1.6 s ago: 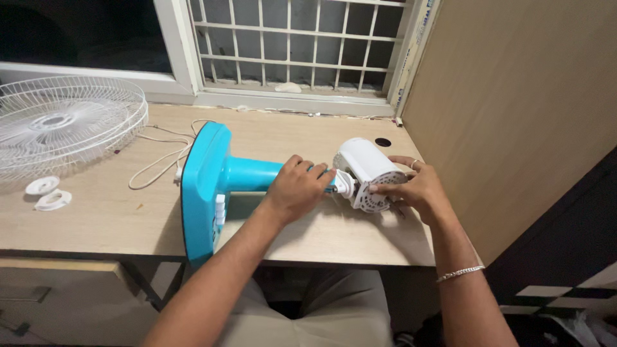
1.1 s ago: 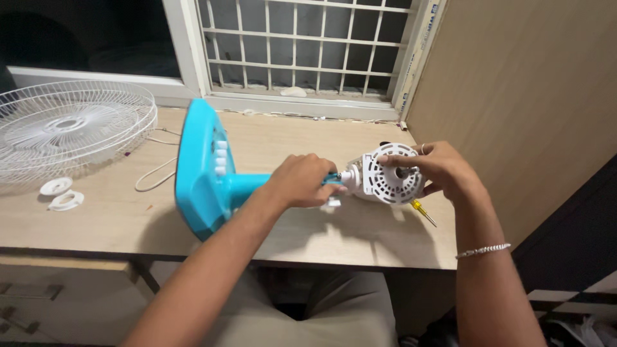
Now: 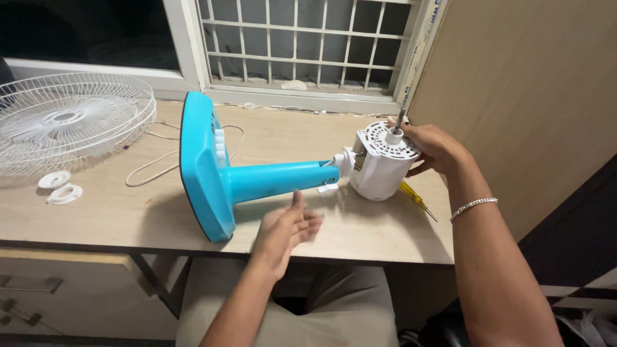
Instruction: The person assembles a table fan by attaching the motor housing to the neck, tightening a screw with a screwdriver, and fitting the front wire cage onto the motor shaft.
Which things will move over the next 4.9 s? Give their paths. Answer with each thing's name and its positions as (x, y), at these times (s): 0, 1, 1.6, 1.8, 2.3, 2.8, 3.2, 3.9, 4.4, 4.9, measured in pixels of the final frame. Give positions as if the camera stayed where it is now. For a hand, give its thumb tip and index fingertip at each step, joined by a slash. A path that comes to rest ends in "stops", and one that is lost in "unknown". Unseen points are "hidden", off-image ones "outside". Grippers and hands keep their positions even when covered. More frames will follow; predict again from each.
left hand: (299, 191)/(310, 207) (293, 173)/(315, 178) (296, 180)/(305, 176) (297, 180)/(303, 177) (297, 180)/(306, 176) (298, 178)/(310, 179) (296, 179)/(310, 181) (295, 178)/(310, 184) (294, 179)/(309, 180) (295, 178)/(310, 179)
right hand: (392, 121)/(393, 145) (323, 188)/(330, 203) (320, 192)/(329, 182) (321, 195)/(328, 178) (324, 193)/(330, 180) (326, 193)/(337, 186) (327, 194)/(333, 185) (318, 205)/(330, 178) (316, 206)/(325, 183) (318, 206)/(327, 184)

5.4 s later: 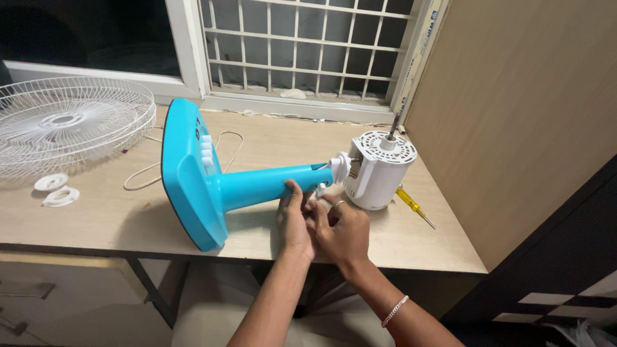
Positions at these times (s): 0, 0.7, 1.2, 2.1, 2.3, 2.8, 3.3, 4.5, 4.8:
left hand: (289, 181)/(304, 185) (289, 181)/(303, 184) (289, 181)/(304, 186) (289, 181)/(305, 183) (288, 183)/(303, 184) (288, 181)/(305, 185) (290, 180)/(304, 178) (298, 177)/(313, 180) (298, 179)/(319, 189)

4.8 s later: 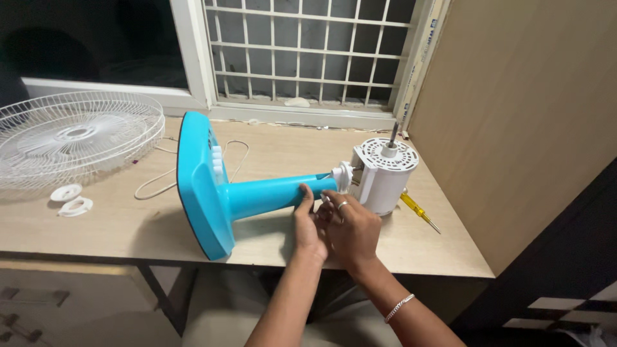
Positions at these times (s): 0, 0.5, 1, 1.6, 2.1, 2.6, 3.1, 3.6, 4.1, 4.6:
right hand: (326, 205)/(328, 192) (327, 198)/(330, 200) (327, 197)/(329, 208) (328, 204)/(325, 189) (329, 206)/(330, 202) (329, 205)/(330, 189) (326, 208)/(328, 190) (324, 208)/(326, 202) stops

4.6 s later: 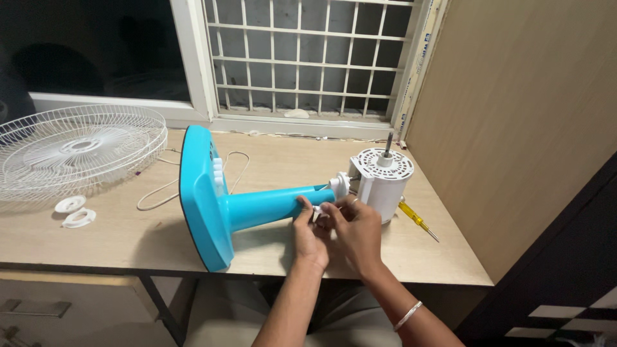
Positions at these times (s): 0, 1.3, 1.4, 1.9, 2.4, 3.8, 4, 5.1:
right hand: (326, 206)/(328, 207) (322, 216)/(327, 214) (321, 216)/(325, 215) (321, 208)/(332, 209) (320, 216)/(325, 205) (321, 220)/(325, 216) (321, 221)/(324, 217) (316, 230)/(316, 210)

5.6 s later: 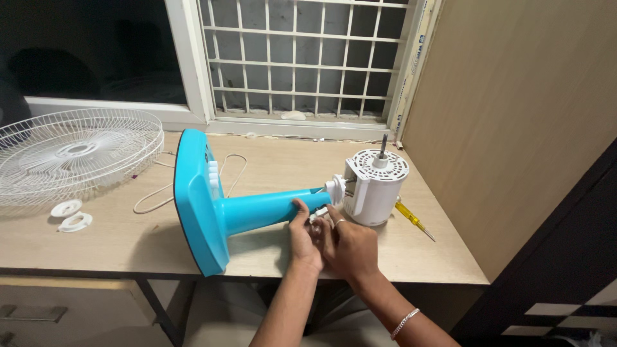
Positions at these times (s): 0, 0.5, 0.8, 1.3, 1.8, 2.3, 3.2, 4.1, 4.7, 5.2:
blue table fan body with white motor: (269, 209) (268, 209) (268, 209) (270, 210) (267, 209) (269, 208) (270, 211) (268, 186) stops
white wing knob screw: (320, 212) (319, 212) (321, 211) (320, 212) (317, 211) (318, 214) (304, 202) stops
left hand: (298, 198)/(313, 204) (296, 198)/(315, 201) (295, 199)/(316, 202) (297, 199)/(314, 208) (295, 198)/(314, 202) (297, 197)/(313, 207) (285, 257)/(273, 254) (228, 212)/(201, 201) (211, 228)/(179, 209) (146, 208)/(112, 202)
right hand: (321, 223)/(328, 205) (313, 232)/(315, 219) (313, 231)/(314, 207) (319, 222)/(324, 217) (317, 224)/(317, 216) (322, 223)/(326, 205) (351, 200)/(395, 181) (348, 214)/(400, 181) (355, 206)/(368, 194) (255, 242)/(257, 243)

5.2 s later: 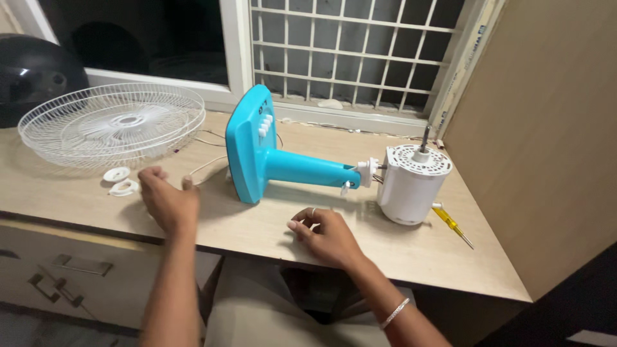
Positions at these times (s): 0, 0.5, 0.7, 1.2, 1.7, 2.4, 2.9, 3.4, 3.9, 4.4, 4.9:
white wire fan guard with open hub: (127, 120) (127, 120) (127, 120) (126, 122) (147, 140) (149, 142) (136, 141) (110, 133) (34, 124) (25, 71) outside
white wire fan guard with translucent blade: (125, 141) (125, 141) (125, 141) (123, 139) (142, 157) (120, 163) stops
white round plastic cap: (117, 174) (122, 174) (132, 176) hidden hidden (155, 204) stops
left hand: (188, 182)/(160, 173) (155, 185)/(122, 179) (156, 181)/(124, 164) (143, 173)/(148, 144) (181, 175)/(189, 161) (88, 179)/(82, 201) (64, 170)/(59, 182) (25, 160)/(32, 167) outside outside (57, 63)/(61, 68)
right hand: (289, 223)/(291, 224) (287, 231)/(290, 231) (288, 231)/(291, 230) (289, 229)/(292, 228) (290, 229)/(292, 229) (285, 227)/(288, 226) (191, 227)/(196, 194) (170, 176)/(177, 161) (169, 155)/(177, 118) (164, 155)/(166, 132) (245, 74)/(258, 72)

